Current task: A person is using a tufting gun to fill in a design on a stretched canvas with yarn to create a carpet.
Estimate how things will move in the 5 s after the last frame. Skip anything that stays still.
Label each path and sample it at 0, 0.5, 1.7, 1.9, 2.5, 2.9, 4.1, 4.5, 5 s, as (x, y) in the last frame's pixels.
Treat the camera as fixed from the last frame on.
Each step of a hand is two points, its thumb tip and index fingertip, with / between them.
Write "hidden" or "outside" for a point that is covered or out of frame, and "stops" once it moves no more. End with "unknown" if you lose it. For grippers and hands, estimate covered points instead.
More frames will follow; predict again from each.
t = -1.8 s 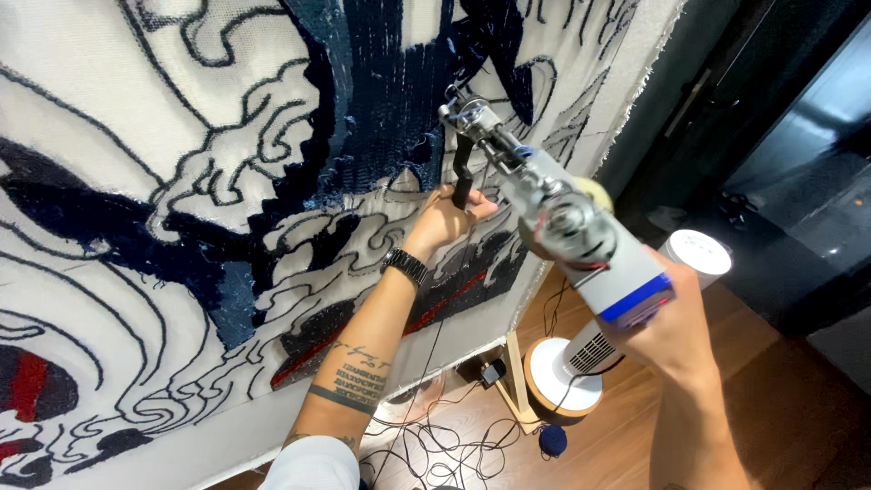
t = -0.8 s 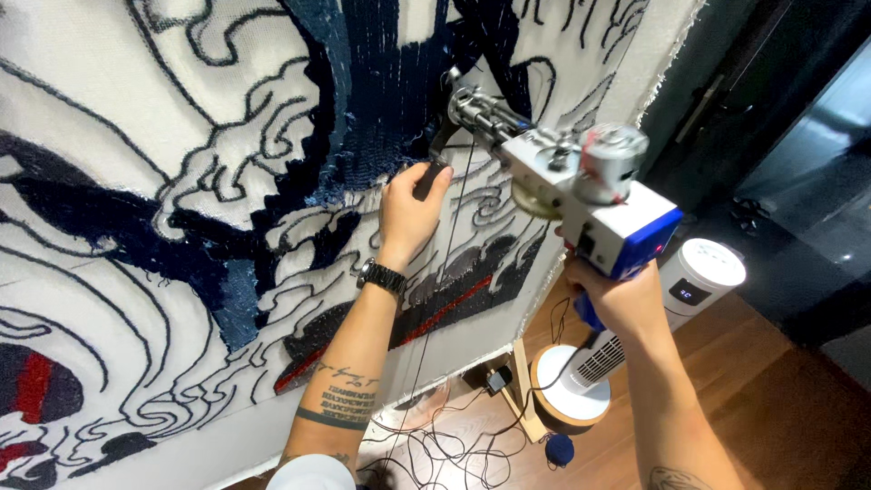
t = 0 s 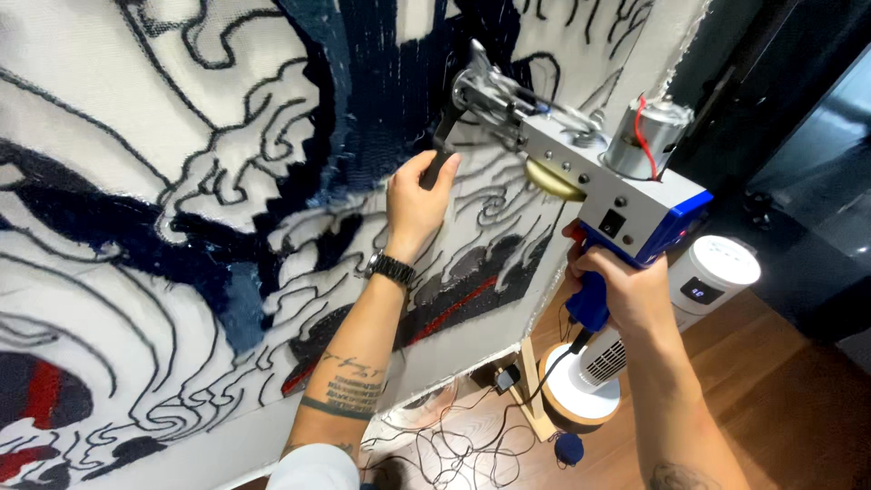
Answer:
silver and blue tufting gun: (582, 166) (594, 163) (638, 194) (633, 189) (621, 181) (637, 193) (569, 206) (586, 176) (586, 171)
left hand: (454, 160)/(445, 159) (462, 156)/(454, 160) (516, 214)/(502, 228) (511, 213)/(493, 226) (507, 209)/(492, 222) (513, 215)/(503, 228) (490, 193)/(481, 183) (467, 176)/(463, 191) (471, 164)/(465, 181)
right hand: (574, 262)/(575, 240) (578, 249)/(581, 237) (651, 303)/(654, 254) (645, 296)/(648, 252) (634, 282)/(636, 238) (651, 294)/(645, 259) (593, 275)/(622, 223) (582, 268)/(584, 251) (582, 272)/(577, 248)

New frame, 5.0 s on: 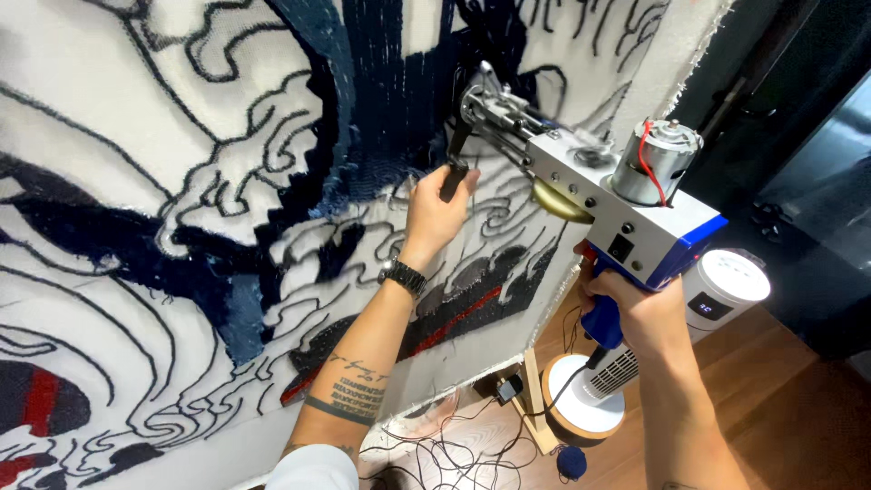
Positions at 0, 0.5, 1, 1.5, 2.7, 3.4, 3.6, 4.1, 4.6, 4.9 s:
silver and blue tufting gun: (589, 185) (598, 177) (621, 195) (676, 226) (616, 185) (568, 191) (582, 188) (588, 183) (600, 174) (613, 182)
left hand: (474, 176)/(468, 192) (479, 164)/(476, 176) (506, 193)/(503, 190) (537, 222)/(525, 234) (491, 201)/(480, 202) (443, 170)/(433, 160) (445, 172)/(436, 161) (450, 168)/(443, 156) (461, 160)/(453, 154) (504, 186)/(505, 175)
right hand: (585, 288)/(580, 263) (589, 275)/(587, 265) (612, 294)/(607, 270) (689, 340)/(684, 284) (609, 285)/(603, 262) (544, 282)/(545, 286) (560, 285)/(541, 248) (562, 284)/(546, 247) (579, 272)/(561, 235) (598, 288)/(574, 247)

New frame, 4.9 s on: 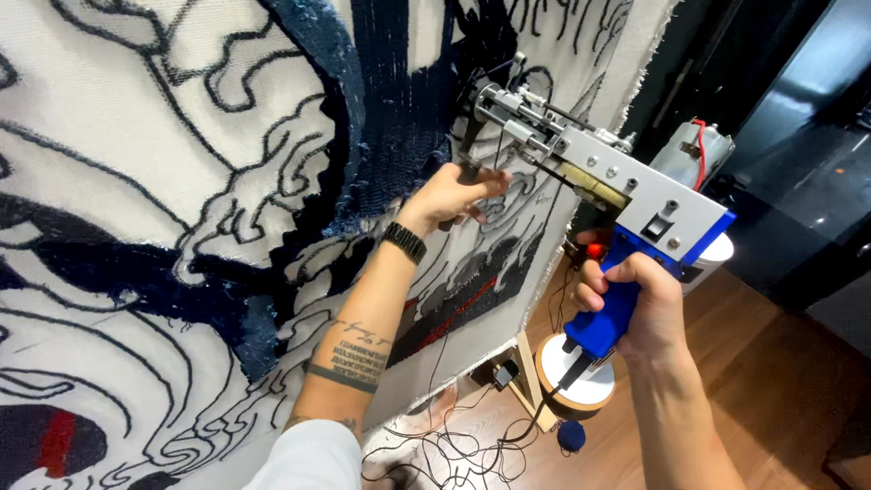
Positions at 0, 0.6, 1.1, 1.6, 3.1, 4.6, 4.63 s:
silver and blue tufting gun: (614, 177) (634, 213) (687, 237) (656, 206) (570, 180) (622, 189) (626, 191)
left hand: (508, 185)/(506, 174) (517, 190)/(517, 183) (560, 196)/(556, 204) (535, 199)/(528, 213) (473, 172)/(462, 178) (507, 181)/(503, 187) (507, 182)/(503, 188)
right hand: (611, 277)/(583, 240) (645, 317)/(629, 300) (692, 348)/(680, 331) (672, 315)/(661, 272) (584, 276)/(602, 267) (627, 292)/(617, 256) (631, 296)/(624, 258)

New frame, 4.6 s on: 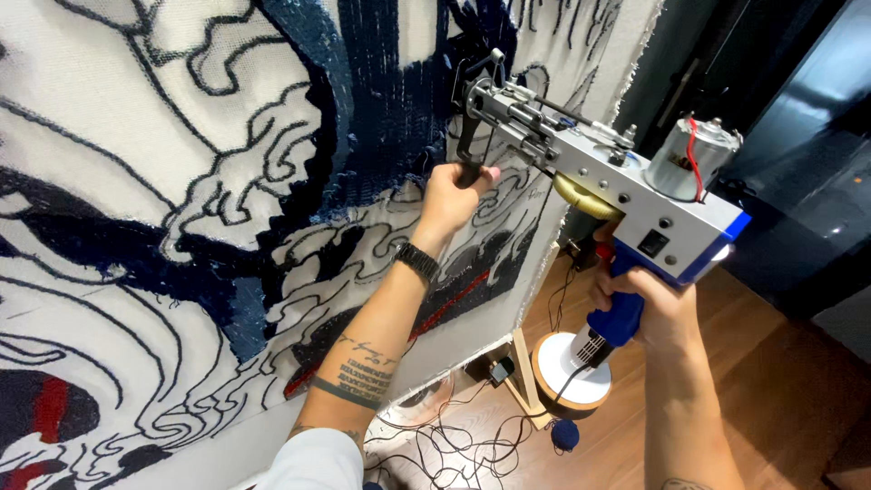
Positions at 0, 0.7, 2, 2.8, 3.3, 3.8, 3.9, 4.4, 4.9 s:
silver and blue tufting gun: (611, 181) (661, 217) (611, 173) (576, 161) (595, 167) (678, 208) (671, 205) (632, 184) (633, 185)
left hand: (499, 171)/(496, 176) (526, 185)/(523, 193) (505, 177)/(496, 189) (475, 148)/(470, 165) (486, 156)/(478, 172) (532, 181)/(516, 207) (529, 182)/(523, 197) (511, 176)/(501, 196) (505, 174)/(502, 190)
right hand: (607, 282)/(602, 245) (664, 321)/(647, 285) (613, 276)/(618, 230) (564, 255)/(563, 233) (581, 254)/(585, 238) (683, 318)/(665, 274) (678, 317)/(659, 269) (638, 286)/(632, 244) (635, 285)/(636, 246)

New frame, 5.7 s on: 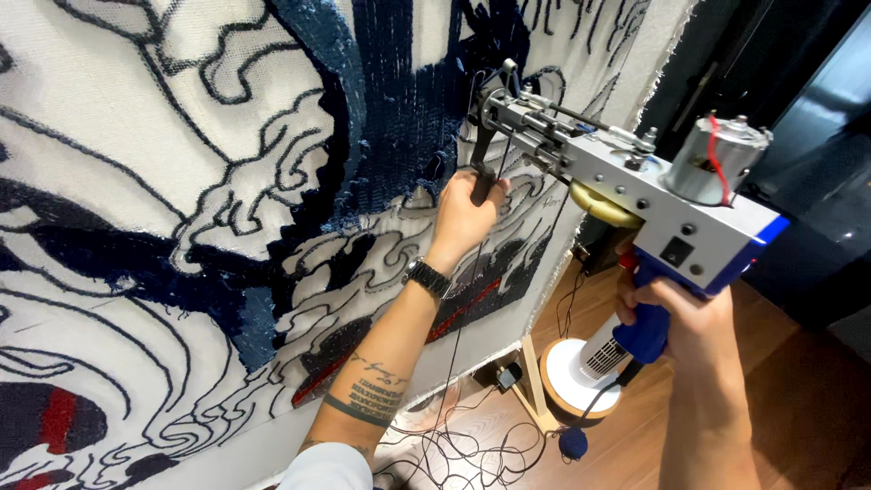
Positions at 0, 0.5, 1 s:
silver and blue tufting gun: (631, 188) (612, 182) (614, 182)
left hand: (508, 177)/(492, 211) (479, 176)/(467, 186) (475, 173)/(465, 185)
right hand: (637, 294)/(634, 254) (600, 281)/(590, 255) (604, 278)/(583, 250)

